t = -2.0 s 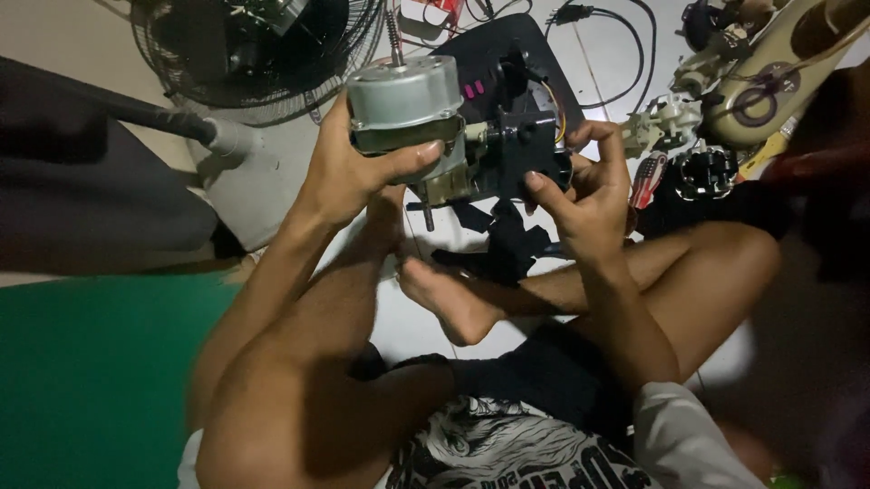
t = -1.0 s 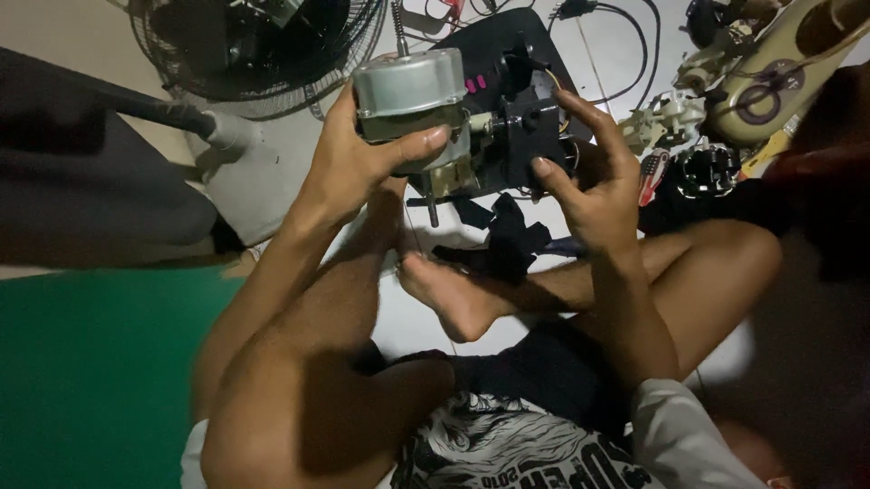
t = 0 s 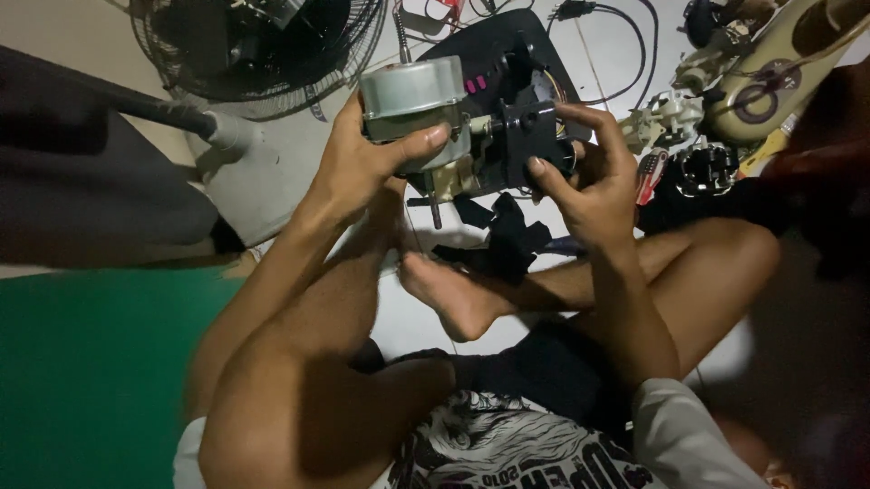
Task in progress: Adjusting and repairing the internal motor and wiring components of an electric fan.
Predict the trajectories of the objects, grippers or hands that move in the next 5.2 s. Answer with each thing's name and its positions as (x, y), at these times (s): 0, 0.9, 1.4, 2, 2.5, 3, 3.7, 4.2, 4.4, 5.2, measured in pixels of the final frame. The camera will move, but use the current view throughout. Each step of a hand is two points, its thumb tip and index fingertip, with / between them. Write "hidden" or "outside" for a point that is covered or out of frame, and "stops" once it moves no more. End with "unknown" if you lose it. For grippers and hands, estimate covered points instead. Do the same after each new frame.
silver fan motor with black neck bracket: (438, 120) (435, 120) (449, 138) (443, 135) (443, 135) (444, 134) (444, 131) (427, 132) (423, 138) (427, 165)
left hand: (435, 146)/(413, 82) (450, 178)/(399, 45) (462, 183)/(436, 95) (449, 165)/(428, 100) (450, 165)/(429, 99) (451, 164)/(430, 99) (435, 161)/(425, 90) (433, 156)/(407, 105) (428, 162)/(404, 111) (442, 193)/(413, 154)
right hand: (531, 169)/(559, 109) (528, 180)/(571, 130) (553, 161)/(568, 147) (540, 189)/(588, 143) (541, 193)/(589, 148) (539, 190)/(586, 142) (539, 189)/(574, 140) (510, 159)/(528, 111) (503, 157)/(514, 114) (484, 151)/(482, 131)

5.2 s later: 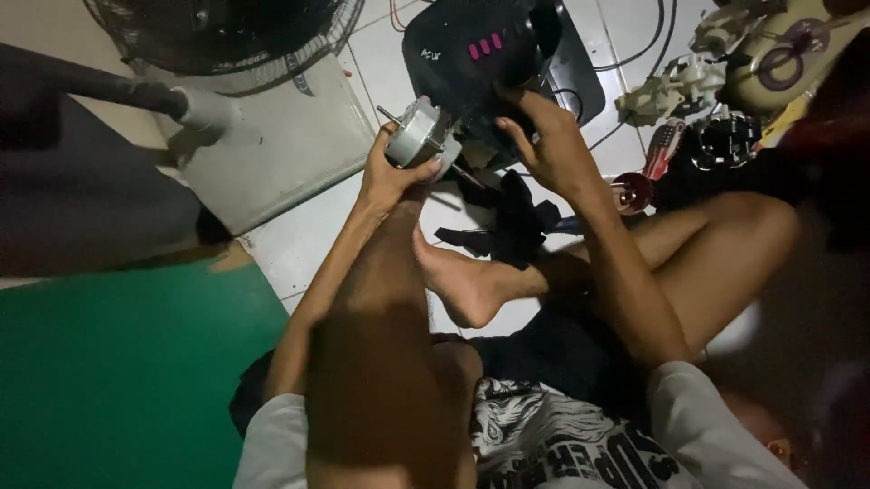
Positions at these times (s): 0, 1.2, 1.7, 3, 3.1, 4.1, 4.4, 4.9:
silver fan motor with black neck bracket: (435, 139) (474, 132) (475, 129) (503, 135) stops
small metal screw: hidden hidden hidden hidden hidden hidden (565, 149) (537, 133)
left hand: (449, 168)/(416, 126) (478, 156)/(454, 115) (482, 154)/(454, 85) (508, 136)/(481, 87) (514, 136)/(477, 97) (528, 129)/(495, 98) stops
right hand: (501, 122)/(499, 100) (526, 117)/(516, 87) (536, 121)/(516, 90) (573, 157)/(575, 158) (571, 152)/(576, 153) (570, 165)/(571, 153) (586, 163)/(582, 150) (537, 140)/(545, 128)

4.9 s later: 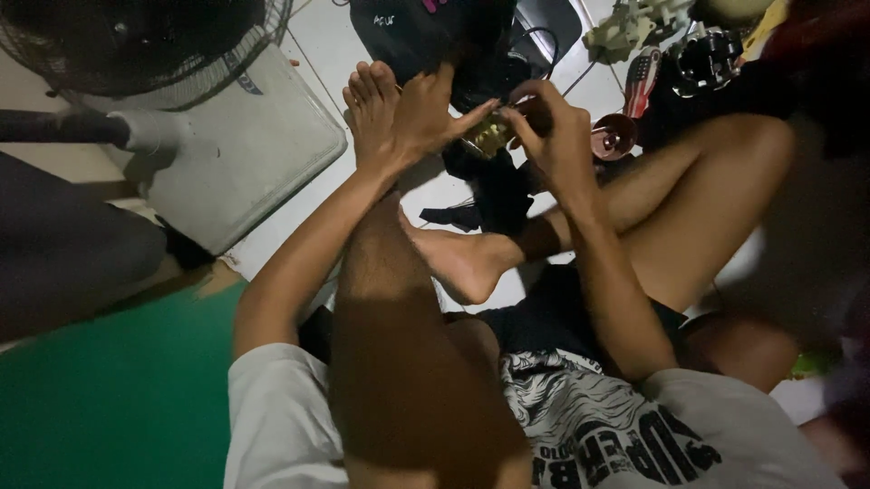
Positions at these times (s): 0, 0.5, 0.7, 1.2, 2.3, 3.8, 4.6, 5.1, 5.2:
long screwdriver with dark blue handle: (550, 178) (550, 178) (550, 178) (550, 178) hidden (562, 192) stops
small metal screw: (506, 106) (483, 97) (478, 96) (473, 97) hidden (478, 91) stops
left hand: (492, 102)/(455, 75) (477, 106)/(457, 64) (474, 105)/(457, 69) (469, 107)/(456, 70) (495, 100)/(454, 71) stops
right hand: (506, 115)/(513, 100) (489, 102)/(492, 90) (484, 104)/(488, 90) (480, 100)/(484, 89) (519, 108)/(530, 136) (570, 252)/(552, 194) stops

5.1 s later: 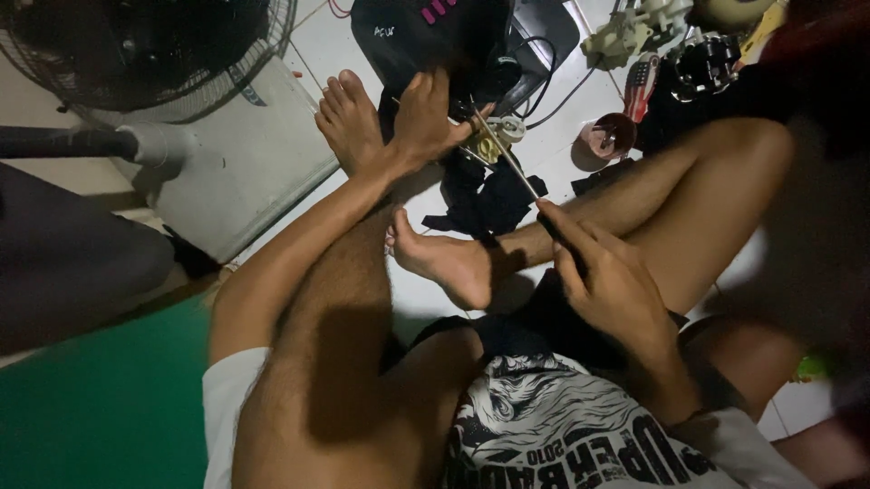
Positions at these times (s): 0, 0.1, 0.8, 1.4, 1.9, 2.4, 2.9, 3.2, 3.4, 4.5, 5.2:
long screwdriver with dark blue handle: (536, 198) (536, 198) (531, 201) (543, 196) (534, 199) (537, 198) (537, 196) (537, 198) (537, 198) (552, 194) (556, 179)
right hand: (563, 256)/(543, 202) (563, 255)/(543, 200) (556, 257)/(539, 199) (563, 253)/(545, 197) (560, 253)/(540, 199) (560, 252)/(541, 199) (560, 249)/(544, 197) (559, 251)/(541, 199) (560, 251)/(542, 199) (570, 234)/(590, 198) (583, 217)/(615, 187)

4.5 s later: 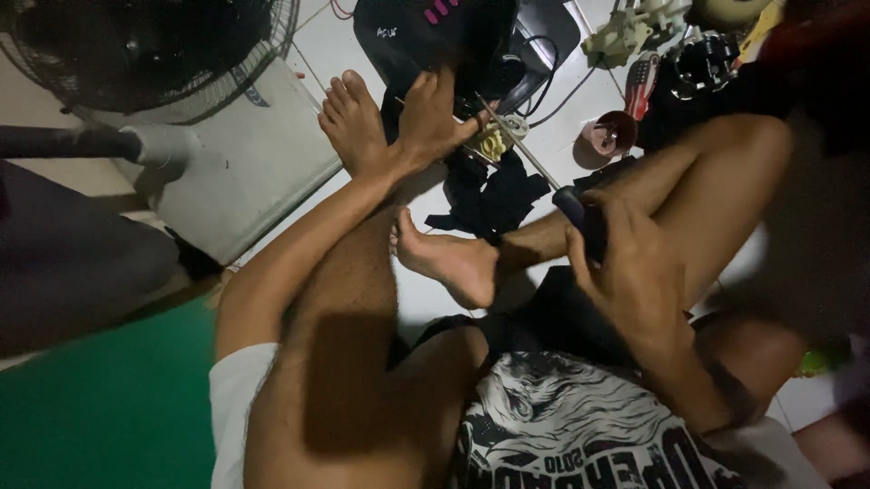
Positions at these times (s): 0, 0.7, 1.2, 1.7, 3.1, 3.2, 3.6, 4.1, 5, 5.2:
long screwdriver with dark blue handle: (557, 192) (561, 177) (554, 178) (548, 178) (526, 184) (529, 181) (528, 184) (530, 187) (524, 179) (525, 187)
right hand: (577, 230)/(596, 194) (590, 213)/(623, 183) (583, 239)/(623, 198) (613, 249)/(630, 219) (565, 249)/(602, 251) (565, 244)/(610, 251) (573, 251)/(590, 212) (581, 233)/(571, 203) (565, 240)/(581, 181) (576, 246)/(580, 204)

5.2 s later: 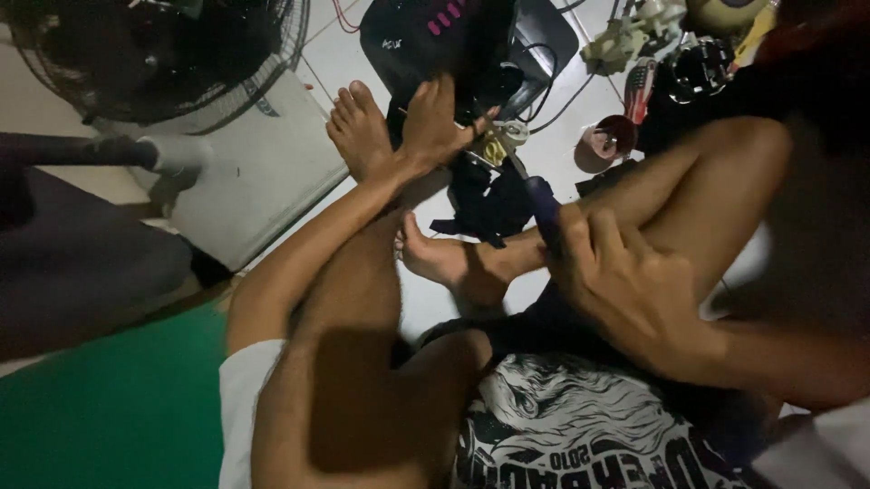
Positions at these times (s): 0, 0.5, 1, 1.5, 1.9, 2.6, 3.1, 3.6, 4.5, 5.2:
long screwdriver with dark blue handle: (529, 181) (542, 160) (532, 159) (532, 176) (543, 165) (538, 174) (555, 163) (517, 219) stops
right hand: (581, 238)/(584, 195) (574, 204)/(593, 152) (605, 217)/(591, 177) (597, 225)/(588, 191) (579, 213)/(617, 161) (552, 257)/(615, 165) (590, 199)/(641, 133) (539, 260)/(516, 279) (550, 257)/(523, 254) (552, 248)/(520, 235)

